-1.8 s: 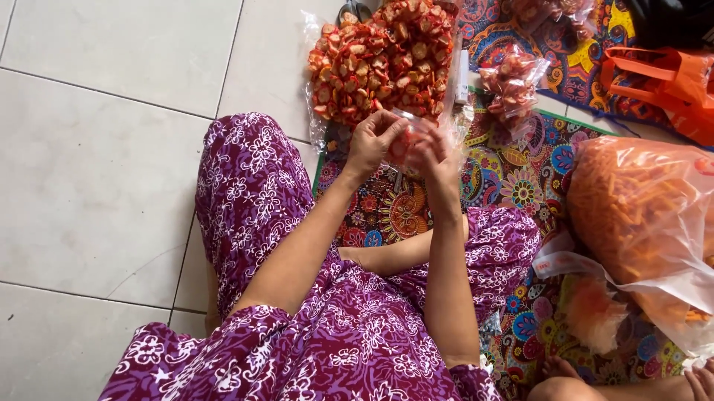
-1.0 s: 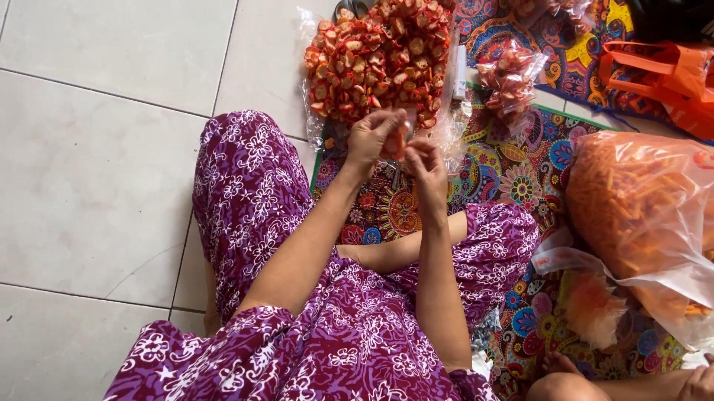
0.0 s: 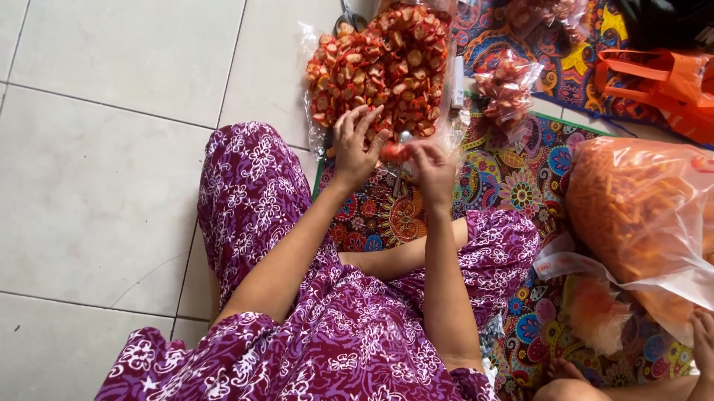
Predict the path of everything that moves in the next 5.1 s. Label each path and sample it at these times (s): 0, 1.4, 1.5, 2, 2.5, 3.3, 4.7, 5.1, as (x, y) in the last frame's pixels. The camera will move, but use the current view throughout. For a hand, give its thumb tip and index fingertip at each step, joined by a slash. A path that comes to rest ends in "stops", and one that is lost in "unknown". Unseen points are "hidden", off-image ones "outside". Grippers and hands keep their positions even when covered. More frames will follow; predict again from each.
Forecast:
small clear bag of red chips: (394, 153) (383, 196) (383, 197) (388, 197) (387, 192) (384, 198) (384, 204) (380, 199)
left hand: (388, 128)/(382, 107) (384, 178)/(384, 175) (388, 178)/(387, 175) (384, 180)/(384, 179) (384, 176)/(384, 176) (383, 179)/(383, 178) (383, 182)/(386, 182) (381, 177)/(383, 185)
right hand: (408, 144)/(405, 149) (396, 187)/(396, 184) (395, 185)/(394, 182) (406, 184)/(404, 184) (400, 182)/(398, 179) (397, 184)/(393, 183) (390, 185)/(391, 184) (384, 191)/(386, 189)

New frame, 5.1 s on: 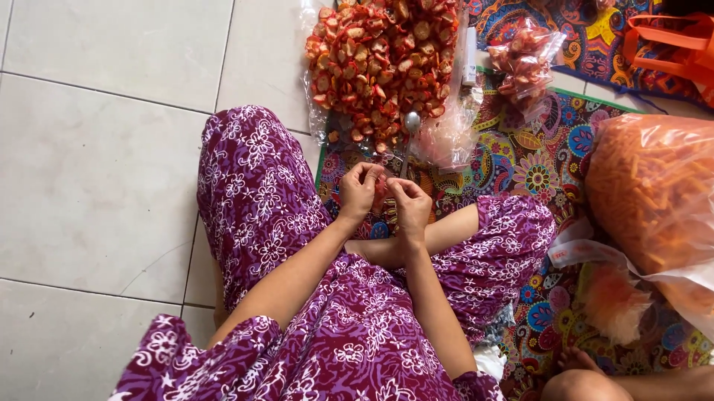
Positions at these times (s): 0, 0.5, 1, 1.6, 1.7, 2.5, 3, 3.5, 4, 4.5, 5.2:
small clear bag of red chips: (382, 189) (388, 187) (390, 195) (387, 194) (388, 192) (378, 176) (391, 209) (408, 214) (523, 142) (515, 121) (515, 121)
left hand: (382, 166)/(384, 174) (385, 165)/(385, 163) (383, 173)/(386, 179) (386, 173)/(387, 176) (388, 173)/(388, 175) (362, 155)/(375, 153) (393, 188)/(394, 188) (406, 190)/(405, 200) (399, 178)/(406, 188) (397, 179)/(403, 189) (392, 175)/(400, 185)
right hand: (385, 181)/(388, 178) (391, 179)/(396, 168) (404, 173)/(401, 178) (394, 173)/(394, 174) (398, 171)/(394, 173) (394, 191)/(396, 184) (401, 192)/(393, 190) (406, 209)/(406, 206) (536, 151)/(542, 148) (517, 144)/(526, 148) (478, 171)/(482, 167)

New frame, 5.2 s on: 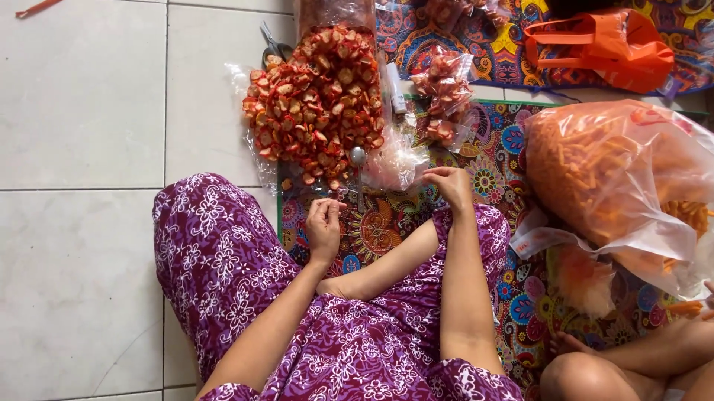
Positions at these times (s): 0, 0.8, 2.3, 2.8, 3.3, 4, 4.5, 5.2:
small clear plastic bag: hidden (416, 185) (345, 198) (348, 199) (338, 210) (331, 201) (320, 196) (333, 201)
left hand: (334, 201)/(345, 208) (339, 195)/(336, 182) (342, 206)/(341, 200) (338, 197)/(343, 212) (340, 194)/(320, 190) (329, 186)/(326, 183) (322, 181)/(333, 182) (309, 178)/(323, 166)
right hand: (418, 178)/(421, 174) (413, 181)/(418, 165) (341, 211)/(354, 182) (356, 202)/(364, 187) (341, 210)/(345, 213) (346, 203)/(339, 206) (330, 217)/(328, 209) (344, 220)/(338, 218)

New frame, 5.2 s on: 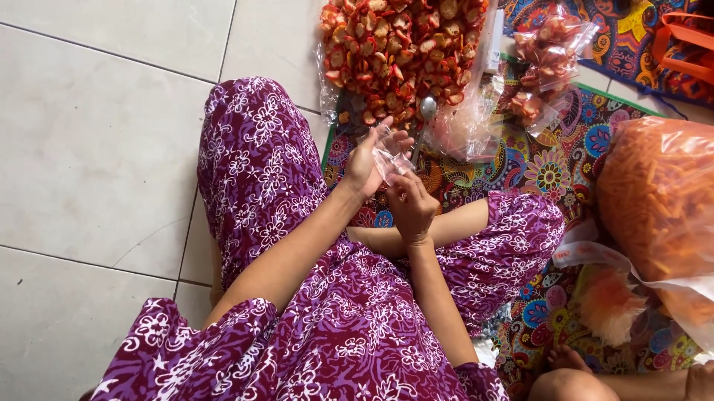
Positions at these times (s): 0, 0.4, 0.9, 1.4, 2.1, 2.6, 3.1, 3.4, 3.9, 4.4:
small clear plastic bag: (389, 158) (392, 141) (391, 156) (389, 151) (368, 145) (368, 147) (372, 153) (375, 151) (383, 133) (398, 110)
metal spoon: (427, 115) (427, 115) (427, 115) (427, 115) (428, 107) (441, 121) (444, 134) (438, 122) (435, 104) (458, 90)
left hand: (371, 126)/(388, 118) (394, 134)/(391, 123) (389, 131)/(401, 137) (365, 122)/(387, 128) (344, 119)/(365, 132) (368, 124)/(365, 129) (347, 118)/(353, 121) (361, 119)/(352, 120) (359, 98)/(355, 115) (362, 87)/(372, 105)
right hand: (395, 181)/(391, 178) (389, 168)/(389, 162) (387, 173)/(387, 169) (384, 173)/(390, 164) (413, 159)/(427, 140) (460, 104)/(468, 94) (481, 114)/(476, 102) (480, 119)/(480, 106) (474, 112)/(479, 102) (515, 87)/(518, 73)

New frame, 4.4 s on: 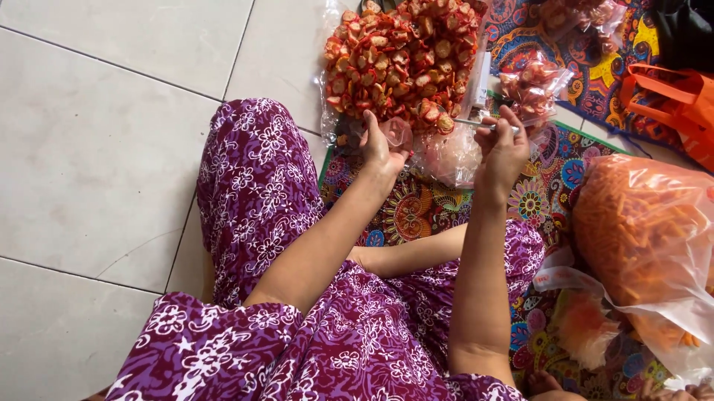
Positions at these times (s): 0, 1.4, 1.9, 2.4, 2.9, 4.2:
small clear plastic bag: (396, 135) (373, 142) (372, 140) (381, 137) (395, 127) (401, 132)
metal spoon: (454, 120) (435, 98) (452, 129) (429, 116) (454, 110) (426, 134)
left hand: (365, 112)/(372, 128) (348, 115)/(358, 130) (347, 111)/(354, 127) (357, 110)/(364, 129) (368, 100)/(379, 120) (388, 105)/(389, 114)
right hand: (505, 121)/(508, 110) (438, 128)/(433, 114) (486, 139)/(494, 122) (467, 126)/(471, 116) (500, 129)/(505, 118) (462, 142)/(456, 130)

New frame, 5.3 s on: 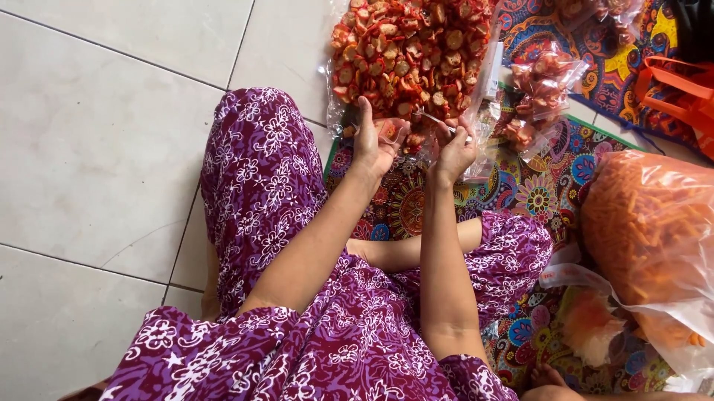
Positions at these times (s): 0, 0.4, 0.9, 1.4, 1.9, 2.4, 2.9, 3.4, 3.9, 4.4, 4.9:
small clear plastic bag: (390, 131) (388, 127) (397, 122) (399, 120) (398, 115) (384, 118) (381, 137) (402, 150) (412, 156) (412, 167) (393, 160)
metal spoon: (424, 115) (431, 106) (442, 121) (420, 125) (422, 122) (437, 146) (408, 146) (416, 142) (425, 138) (435, 134) (435, 134)
left hand: (361, 98)/(376, 113) (345, 104)/(391, 113) (357, 96)/(376, 113) (379, 102)/(386, 108) (380, 96)/(384, 93) (386, 101)/(369, 94) (372, 125)/(363, 126) (387, 133)/(387, 136) (427, 161)/(414, 119) (415, 159)/(414, 159) (404, 143)/(399, 144)
right hand: (462, 127)/(463, 117) (473, 124)/(474, 115) (503, 128)/(502, 114) (447, 152)/(438, 142) (442, 169)/(434, 155) (449, 171)/(451, 155) (401, 189)/(407, 162) (418, 146)/(416, 147) (420, 156)/(428, 165) (429, 155)/(439, 137) (398, 179)/(411, 161)

